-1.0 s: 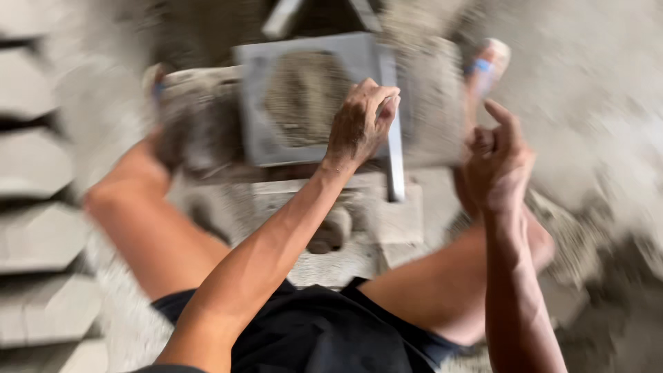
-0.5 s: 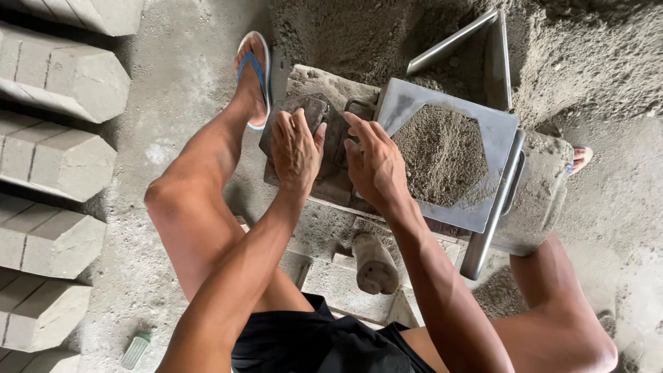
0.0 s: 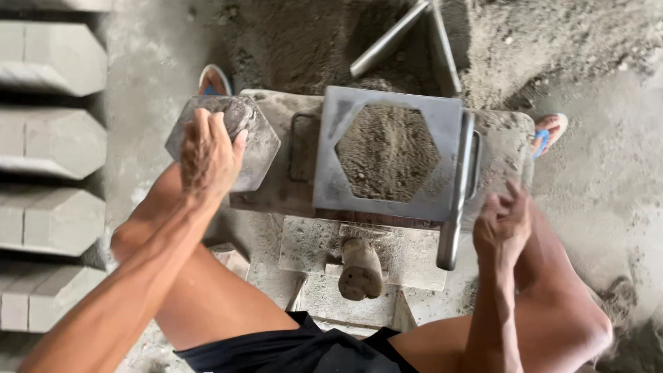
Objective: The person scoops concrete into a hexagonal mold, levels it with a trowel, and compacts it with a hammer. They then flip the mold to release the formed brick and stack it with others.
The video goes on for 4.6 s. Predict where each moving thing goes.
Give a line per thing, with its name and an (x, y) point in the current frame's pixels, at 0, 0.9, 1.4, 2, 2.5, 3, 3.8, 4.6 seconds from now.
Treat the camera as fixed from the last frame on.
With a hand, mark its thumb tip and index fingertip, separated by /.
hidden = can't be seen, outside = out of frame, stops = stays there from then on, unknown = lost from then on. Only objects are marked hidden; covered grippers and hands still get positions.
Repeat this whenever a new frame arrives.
hexagonal metal press plate: (224, 143) (403, 148) (401, 147) (387, 146) stops
steel tamping rod: (457, 191) (466, 184) (469, 209) (439, 147) (390, 190) (388, 190) (406, 174) (396, 208)
left hand: (247, 132)/(225, 118) (427, 161)/(419, 136) (430, 161)/(425, 125) (371, 201)/(353, 117) (372, 204)/(342, 123) (376, 202)/(347, 122) stops
right hand: (486, 190)/(500, 177) (486, 187)/(477, 179) (488, 205)/(492, 189) (411, 155)/(420, 158) (387, 159)/(391, 174) (380, 163)/(375, 188) (402, 168)/(398, 181) (384, 181)/(382, 204)

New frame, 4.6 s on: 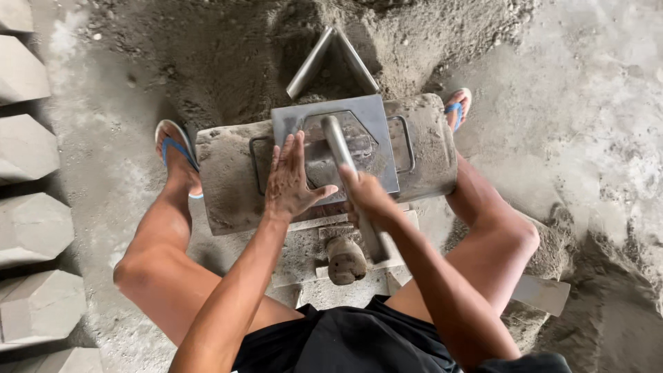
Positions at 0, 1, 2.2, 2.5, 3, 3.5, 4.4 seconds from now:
hexagonal metal press plate: (338, 150) (338, 150) (338, 150) (338, 150) (338, 150) (338, 150) (356, 253)
square steel mold with hexagonal cavity and handles: (336, 151) (336, 151) (336, 151) (336, 151) (336, 151) (336, 151) (356, 252)
steel tamping rod: (354, 188) (362, 181) (370, 185) (446, 162) (457, 150) (453, 145) (453, 145)
left hand: (341, 192)/(303, 135) (342, 191)/(305, 136) (349, 184)/(311, 131) (425, 143)/(423, 136) (360, 104)/(366, 105) (256, 140)/(258, 147) (271, 223)/(279, 237)
right hand: (339, 170)/(345, 190) (354, 164)/(350, 187) (366, 173)/(368, 195) (438, 151)/(447, 165) (452, 143)/(470, 130) (397, 114)/(393, 117) (413, 205)/(410, 205)

